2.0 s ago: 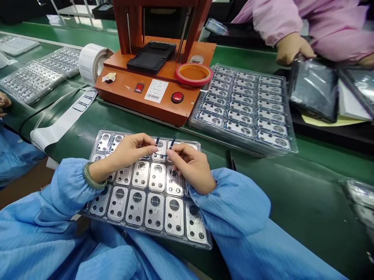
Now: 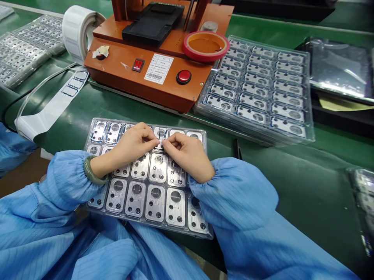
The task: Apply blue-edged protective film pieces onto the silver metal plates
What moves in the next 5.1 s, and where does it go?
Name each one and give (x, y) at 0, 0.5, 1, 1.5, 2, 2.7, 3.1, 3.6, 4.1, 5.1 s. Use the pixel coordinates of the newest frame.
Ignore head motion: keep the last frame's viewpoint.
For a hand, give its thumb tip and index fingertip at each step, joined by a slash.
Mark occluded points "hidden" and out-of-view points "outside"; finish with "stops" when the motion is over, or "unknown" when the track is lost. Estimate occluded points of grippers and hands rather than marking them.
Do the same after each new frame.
silver metal plate: (160, 138) (160, 138) (160, 138) (160, 138) (165, 129) (165, 126) (165, 127) (162, 132) (158, 137) (150, 145)
blue-edged protective film piece: (161, 137) (161, 138) (161, 138) (161, 138) (165, 129) (165, 126) (165, 127) (162, 132) (158, 137) (150, 145)
left hand: (158, 141)/(157, 145) (155, 145)/(156, 144) (155, 145)/(156, 144) (153, 145)/(155, 143) (151, 134)/(157, 132) (158, 133)/(160, 130) (158, 131)/(158, 132) (158, 134)/(153, 136) (154, 133)/(152, 135) (147, 131)/(145, 142)
right hand: (165, 142)/(167, 150) (165, 144)/(165, 152) (166, 146)/(166, 151) (163, 148)/(167, 151) (167, 140)/(170, 139) (166, 143)/(168, 141) (166, 145)/(167, 142) (164, 148)/(163, 147) (161, 152)/(158, 151) (157, 158)/(154, 158)

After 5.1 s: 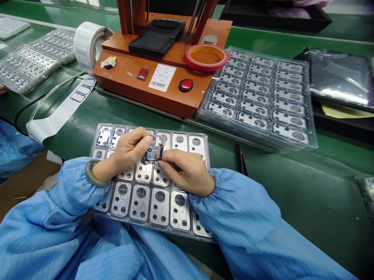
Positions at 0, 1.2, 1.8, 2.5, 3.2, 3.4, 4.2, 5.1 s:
silver metal plate: (154, 149) (155, 150) (155, 152) (155, 148) (158, 150) (159, 156) (162, 167) (156, 164)
blue-edged protective film piece: (154, 149) (155, 150) (155, 152) (155, 148) (158, 150) (159, 156) (162, 167) (156, 164)
left hand: (151, 136)/(149, 146) (150, 137)/(155, 143) (154, 136)/(155, 142) (154, 134)/(156, 142) (155, 139)/(158, 145) (158, 144)/(161, 151) (161, 154)/(161, 162) (157, 153)/(157, 156)
right hand: (160, 162)/(157, 162) (164, 161)/(161, 161) (168, 163)/(162, 158) (181, 150)/(171, 145) (161, 157)/(168, 168) (164, 154)/(168, 163) (165, 152)/(168, 163) (157, 161)/(168, 169)

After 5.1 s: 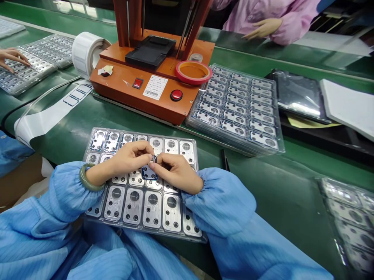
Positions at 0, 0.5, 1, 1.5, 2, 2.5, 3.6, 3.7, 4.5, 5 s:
silver metal plate: (150, 167) (154, 161) (152, 149) (153, 148) (155, 146) stops
blue-edged protective film piece: (150, 167) (154, 161) (152, 149) (153, 148) (155, 146) stops
left hand: (151, 156)/(151, 159) (153, 150)/(152, 150) (150, 138)/(148, 139) (150, 139)/(150, 138) (147, 137)/(147, 137) (150, 164)/(147, 157) (137, 130)/(134, 120) (129, 122)/(126, 114) (74, 101)/(70, 104) (72, 99)/(68, 98)
right hand: (150, 164)/(160, 172) (155, 156)/(163, 165) (156, 163)/(159, 165) (160, 155)/(160, 146) (161, 149)/(160, 151) stops

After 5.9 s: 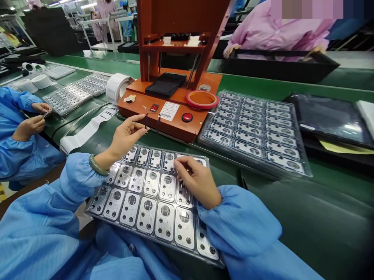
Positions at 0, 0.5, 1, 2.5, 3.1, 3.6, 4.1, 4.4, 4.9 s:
blue-edged protective film piece: (153, 122) (185, 145) (189, 158) (187, 164) (186, 165) stops
left hand: (147, 130)/(144, 117) (178, 152)/(176, 152) (181, 159)/(178, 162) (181, 169)/(179, 172) stops
right hand: (178, 162)/(176, 164) (202, 160)/(198, 165) (193, 163)/(193, 168) (190, 169)/(193, 176) (189, 168)/(193, 176) (190, 168)/(192, 176) (189, 169)/(192, 177) (190, 171)/(189, 177) (191, 174)/(191, 178)

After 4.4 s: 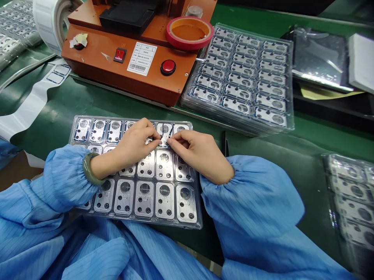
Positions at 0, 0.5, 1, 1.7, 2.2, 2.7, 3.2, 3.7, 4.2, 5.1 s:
silver metal plate: (164, 135) (164, 135) (164, 135) (164, 135) (170, 123) (170, 124) (168, 126) (164, 131) (159, 136) (152, 140)
blue-edged protective film piece: (165, 133) (165, 134) (165, 134) (163, 134) (171, 124) (170, 124) (168, 126) (164, 131) (159, 136) (152, 140)
left hand: (159, 140)/(159, 141) (158, 140)/(158, 141) (158, 140)/(158, 140) (157, 141)/(158, 138) (155, 132)/(159, 131) (154, 126)/(167, 126) (158, 131)/(165, 134) (159, 131)/(157, 135) (153, 129)/(154, 133) (148, 128)/(153, 131)
right hand: (171, 140)/(170, 146) (172, 143)/(172, 147) (170, 145)/(172, 146) (169, 143)/(171, 143) (171, 137)/(176, 138) (172, 139)/(176, 140) (170, 143)/(173, 144) (167, 146)/(170, 148) (164, 148)/(165, 151) (159, 153)/(161, 154)

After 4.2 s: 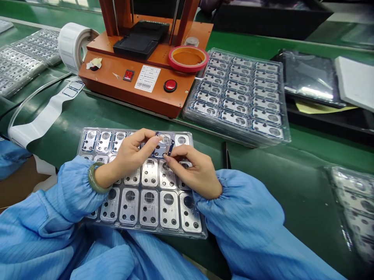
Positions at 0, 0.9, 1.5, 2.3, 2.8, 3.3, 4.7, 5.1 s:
silver metal plate: (162, 145) (156, 149) (154, 150) (153, 150) (154, 149) (162, 162) (161, 169) (167, 167)
blue-edged protective film piece: (162, 145) (156, 149) (154, 150) (153, 150) (154, 149) (162, 162) (161, 169) (167, 167)
left hand: (158, 139)/(158, 143) (153, 138)/(157, 141) (158, 144)/(159, 142) (157, 140)/(161, 141) (158, 140)/(161, 141) (164, 152)/(165, 152) (154, 155)/(156, 162) (155, 160)/(150, 165)
right hand: (167, 157)/(169, 160) (163, 162)/(164, 162) (166, 158)/(165, 160) (165, 166)/(167, 154) (162, 159)/(165, 166) (166, 158)/(172, 167) (162, 162)/(169, 168) (164, 158)/(172, 164)

